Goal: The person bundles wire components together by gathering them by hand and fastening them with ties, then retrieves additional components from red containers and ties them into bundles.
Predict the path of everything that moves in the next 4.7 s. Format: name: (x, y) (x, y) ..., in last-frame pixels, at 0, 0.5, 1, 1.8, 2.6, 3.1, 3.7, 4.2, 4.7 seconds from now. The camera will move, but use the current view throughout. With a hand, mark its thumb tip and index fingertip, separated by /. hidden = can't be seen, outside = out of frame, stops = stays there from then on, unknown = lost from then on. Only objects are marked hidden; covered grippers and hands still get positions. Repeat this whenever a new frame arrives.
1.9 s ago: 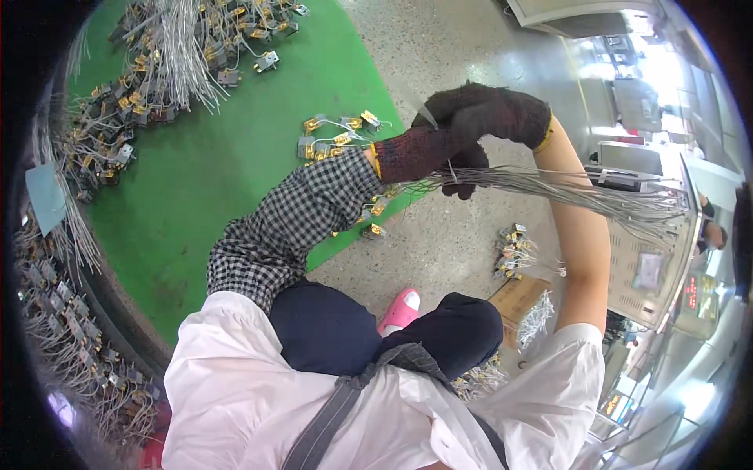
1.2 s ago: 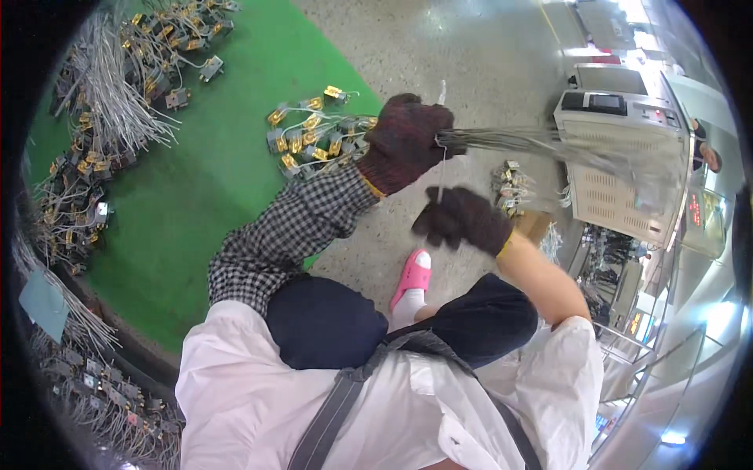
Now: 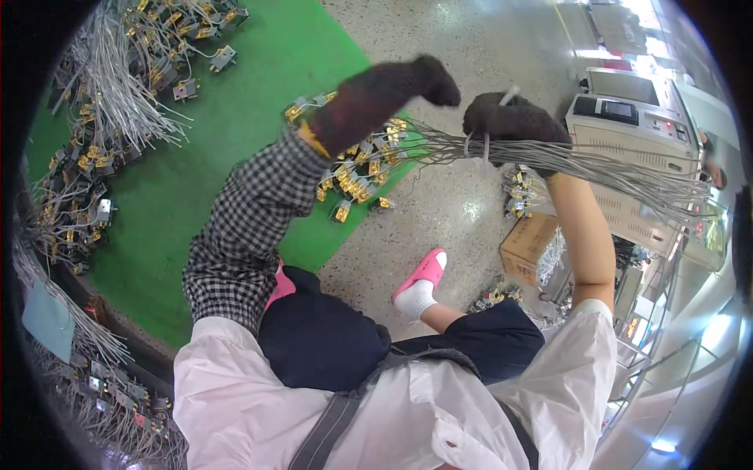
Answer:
bundle of grey wires with yellow-labelled switches: (466, 148) (468, 144) (467, 155) (493, 159) (477, 152) (469, 146) (460, 146) (544, 154) (533, 146)
white tie strip: (482, 141) (469, 138) (465, 152) hidden (517, 93) (469, 142) (461, 145) hidden hidden
left hand: (428, 70)/(449, 98) (462, 110)/(473, 119) (419, 135)/(414, 127) (509, 157)/(491, 144) (475, 127)/(481, 115) (458, 69)/(469, 103) (432, 140)/(431, 119) (563, 186)/(560, 150) (563, 176)/(548, 147)
right hand: (484, 124)/(472, 127) (483, 120)/(485, 107) (482, 180)/(480, 172) (531, 142)/(520, 116) (487, 128)/(476, 106) (477, 118)/(477, 101) (503, 186)/(507, 174) (622, 198)/(648, 183) (696, 260)/(697, 221)

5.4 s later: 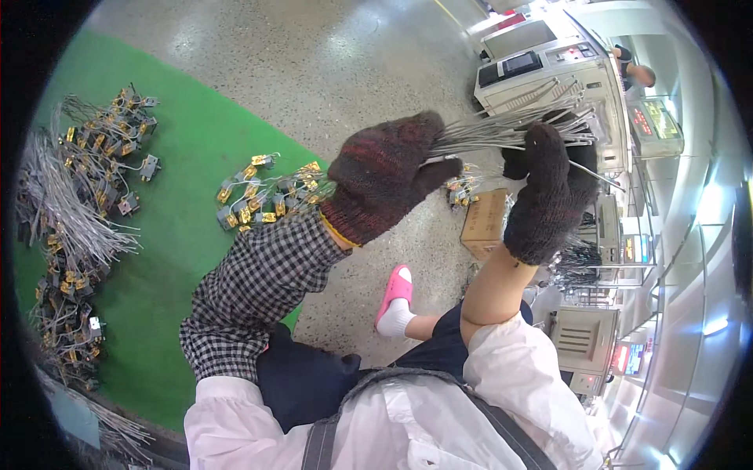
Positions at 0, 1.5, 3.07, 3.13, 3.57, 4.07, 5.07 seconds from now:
bundle of grey wires with yellow-labelled switches: (424, 150) (444, 151) (466, 111) (445, 118) (413, 110) (443, 146) (427, 251)
left hand: (449, 168)/(439, 122) (468, 94)/(491, 78) (427, 116)/(407, 116) (416, 115)/(396, 115) (388, 116)/(374, 121) (436, 107)/(414, 99) (421, 318)/(415, 298)
right hand: (541, 146)/(538, 120) (508, 75)/(598, 57) (628, 50)/(581, 77) (603, 51)/(551, 71) (545, 48)/(524, 22) (610, 29)/(603, 6) outside

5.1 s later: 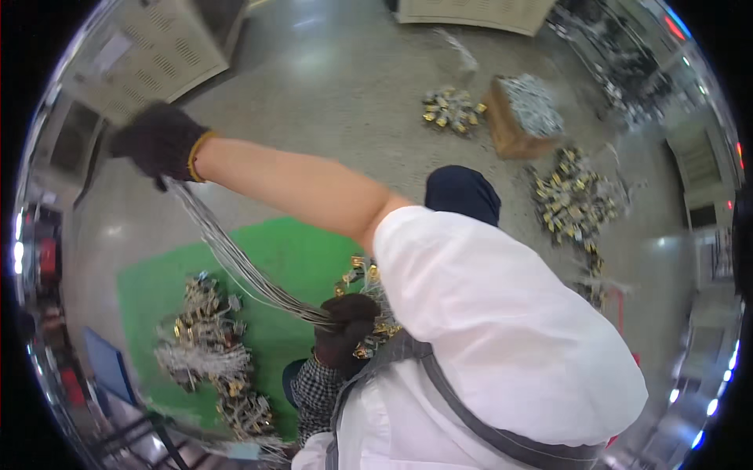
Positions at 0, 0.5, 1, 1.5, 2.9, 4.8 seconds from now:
bundle of grey wires with yellow-labelled switches: (300, 308) (362, 264) (467, 131) hidden hidden hidden
red plastic bin: hidden (621, 332) (621, 332) (621, 332) outside (510, 461)
large loose bunch of wired switches: hidden hidden hidden outside outside (487, 458)
left hand: (371, 326)/(366, 310) (352, 240)/(359, 241) (429, 139)/(420, 132) (356, 336)/(344, 333) (538, 434)/(560, 433) outside/(516, 459)
right hand: (140, 163)/(137, 160) (301, 121)/(315, 118) (471, 27)/(465, 31) (328, 233)/(326, 238) outside outside

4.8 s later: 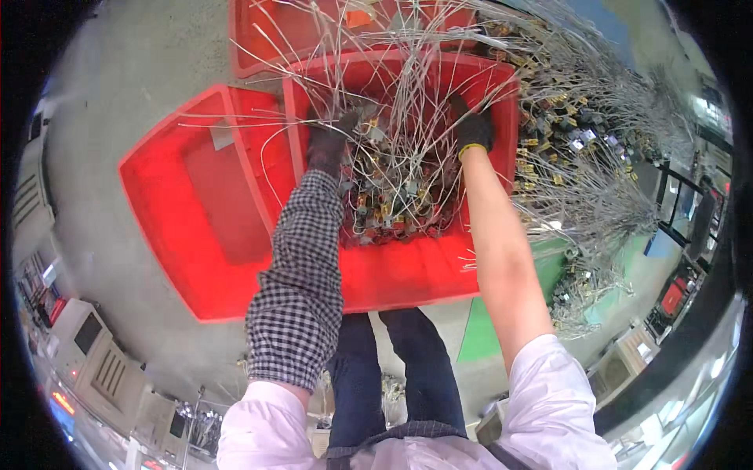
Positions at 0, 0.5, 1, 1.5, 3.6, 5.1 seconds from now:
large loose bunch of wired switches: (398, 164) (359, 157) (314, 257) (281, 451) (504, 342) (504, 342)
small bunch of wired switches: hidden hidden hidden hidden (436, 226) (414, 228)
left hand: (360, 119)/(334, 124) (331, 111)/(315, 100) (316, 248)/(302, 235) (315, 364)/(294, 350) (393, 302)/(380, 288) (368, 368)/(364, 355)
right hand: (454, 97)/(481, 104) (362, 102)/(365, 97) (318, 317)/(321, 294) unknown

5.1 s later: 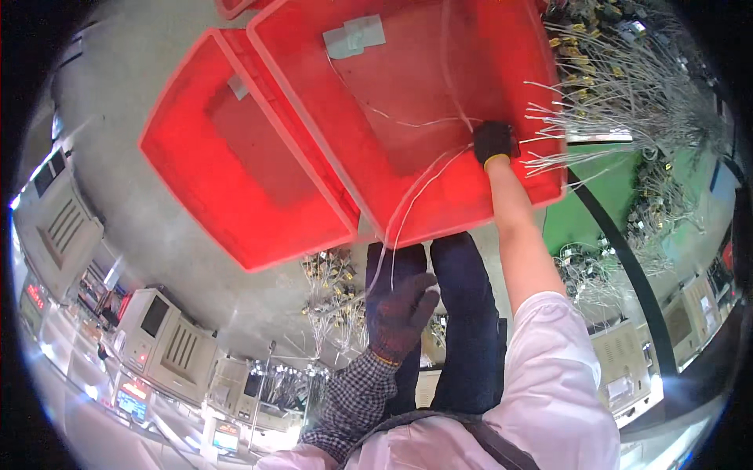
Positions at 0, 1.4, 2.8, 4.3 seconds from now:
small bunch of wired switches: (476, 139) (459, 435) (570, 240) (560, 273)
metal switch with wire lead: hidden hidden (555, 247) (545, 263)
left hand: (431, 300)/(427, 283) (507, 303)/(509, 297) (563, 237)/(564, 234) (550, 265)/(548, 266)
right hand: (481, 133)/(485, 131) (446, 421)/(447, 413) (549, 249)/(550, 248) (543, 262)/(546, 263)

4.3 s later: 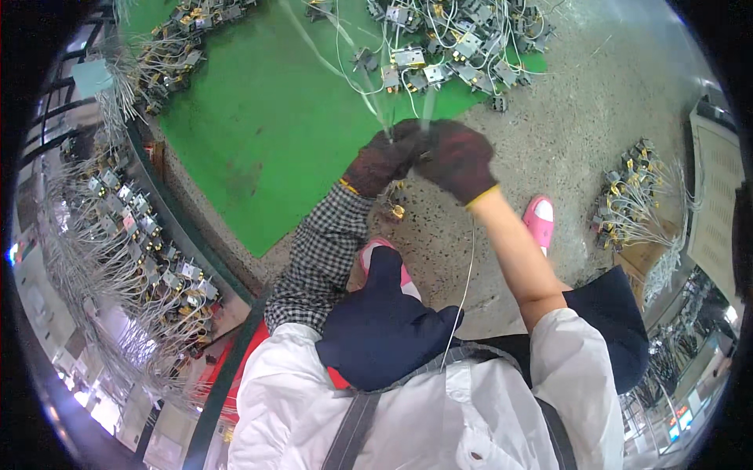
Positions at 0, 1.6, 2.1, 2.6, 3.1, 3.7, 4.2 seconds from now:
small bunch of wired switches: (392, 164) (369, 136) (380, 149) (398, 151) (401, 153) (406, 156) (395, 160)
metal switch with wire lead: (426, 139) (394, 151) hidden hidden hidden hidden hidden
metal switch with wire lead: hidden hidden (447, 38) (462, 91) (430, 173) hidden hidden
metal switch with wire lead: hidden hidden hidden hidden hidden (458, 91) (418, 182)
left hand: (414, 145)/(425, 139) (385, 112)/(395, 103) (391, 105)/(396, 129) (416, 132)/(420, 130) (427, 125)/(432, 130) (428, 136)/(432, 137) (399, 129)/(414, 129)
right hand: (424, 150)/(428, 132) (618, 124)/(612, 112) (431, 31)/(457, 24) (460, 147)/(463, 137) (419, 107)/(421, 78) (461, 105)/(461, 82) (429, 193)/(439, 170)

